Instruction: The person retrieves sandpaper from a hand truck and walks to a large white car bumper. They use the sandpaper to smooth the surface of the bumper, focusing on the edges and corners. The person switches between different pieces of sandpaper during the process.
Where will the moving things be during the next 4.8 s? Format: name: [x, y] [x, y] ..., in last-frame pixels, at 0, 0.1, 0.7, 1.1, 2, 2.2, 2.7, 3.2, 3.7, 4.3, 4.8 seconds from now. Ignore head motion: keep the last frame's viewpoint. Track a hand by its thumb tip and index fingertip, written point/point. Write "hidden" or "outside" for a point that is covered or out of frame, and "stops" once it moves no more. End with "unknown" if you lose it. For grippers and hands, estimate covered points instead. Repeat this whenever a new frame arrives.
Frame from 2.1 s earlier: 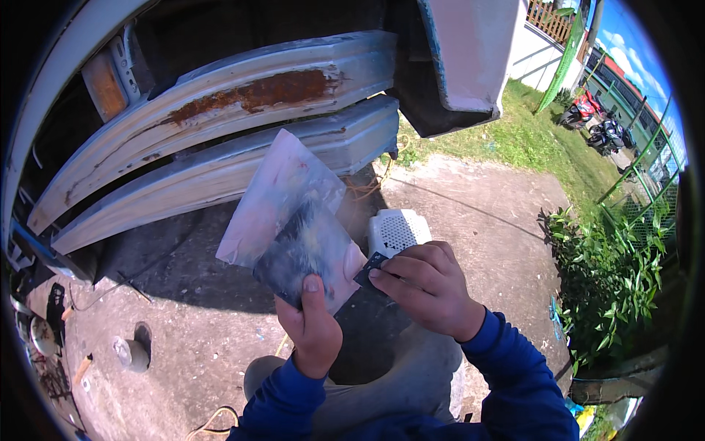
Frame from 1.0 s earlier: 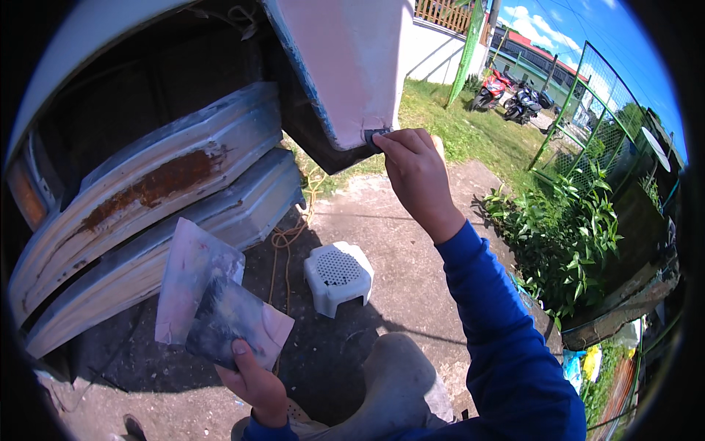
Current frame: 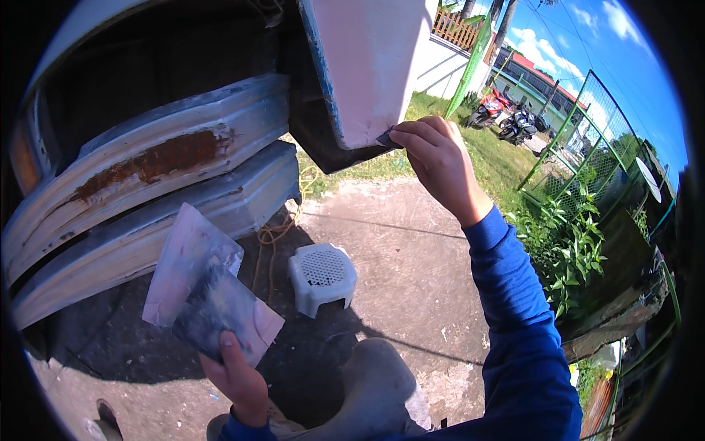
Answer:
small dark putty spreader: [389, 138] [389, 131] [374, 138] [372, 144] [403, 176] [367, 254] [299, 320] [324, 317] [348, 312] [314, 325] [399, 132]
dark metal sheet with pink putty: [227, 319] [228, 318] [227, 321] [228, 320] [236, 328] [231, 327] [235, 324] [221, 330] [230, 326] [244, 320] [232, 332]
pale pink-grey sheet: [189, 256] [189, 255] [189, 259] [192, 258] [199, 262] [196, 259] [199, 263] [182, 261] [201, 259] [209, 254] [197, 263]
left hand: [220, 335]/[208, 316] [221, 336]/[209, 317] [218, 338]/[207, 319] [220, 336]/[208, 318] [230, 342]/[216, 321] [218, 341]/[209, 316] [215, 334]/[211, 311] [211, 347]/[191, 321] [223, 339]/[203, 315] [241, 340]/[221, 316] [226, 347]/[204, 326]
right hand: [409, 149]/[396, 136] [408, 144]/[396, 129] [391, 159]/[380, 142] [396, 162]/[380, 149] [420, 187]/[412, 172] [378, 260]/[373, 245] [322, 330]/[304, 321] [332, 327]/[326, 315] [350, 324]/[345, 311] [338, 336]/[320, 334] [418, 149]/[409, 132]

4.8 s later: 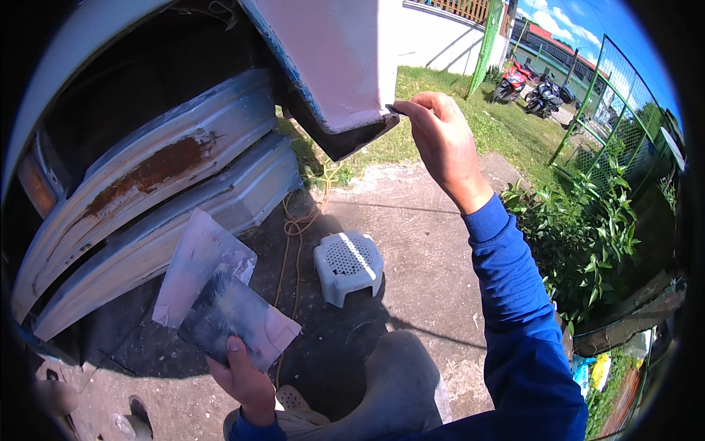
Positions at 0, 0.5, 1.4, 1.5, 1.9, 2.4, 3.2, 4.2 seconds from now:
small dark putty spreader: [393, 109] [400, 116] [392, 108] [389, 110] [384, 152] [378, 241] [367, 254] [413, 226]
dark metal sheet with pink putty: [238, 325] [233, 322] [235, 326] [234, 324] [239, 326] [210, 271] [224, 291] [70, 299]
pale pink-grey sheet: [203, 261] [198, 262] [200, 262] [198, 260] [202, 262] [172, 152] [167, 177] [79, 166]
left hand: [230, 340]/[213, 320] [224, 340]/[211, 317] [227, 345]/[215, 323] [226, 344]/[217, 322] [228, 341]/[220, 319] [170, 300]/[169, 254] [201, 307]/[187, 265] [43, 314]/[63, 267]
right hand: [418, 126]/[403, 108] [420, 125]/[402, 114] [409, 123]/[397, 114] [407, 125]/[395, 117] [410, 161]/[389, 146] [399, 260]/[399, 232] [387, 279]/[374, 258] [425, 244]/[408, 218]

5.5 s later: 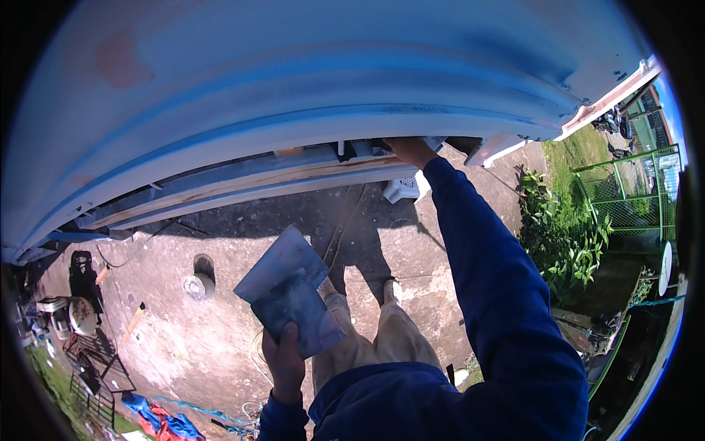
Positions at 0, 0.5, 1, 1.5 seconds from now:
dark metal sheet with pink putty: [297, 316] [333, 295] [405, 260] [431, 212]
pale pink-grey sheet: [282, 263] [327, 229] [490, 256] [466, 298]
left hand: [289, 324]/[286, 309] [323, 300]/[323, 279] [398, 262]/[397, 251] [428, 223]/[420, 204]
right hand: [386, 143]/[384, 137] [408, 210]/[377, 213] [489, 274]/[493, 254] [449, 327]/[451, 308]

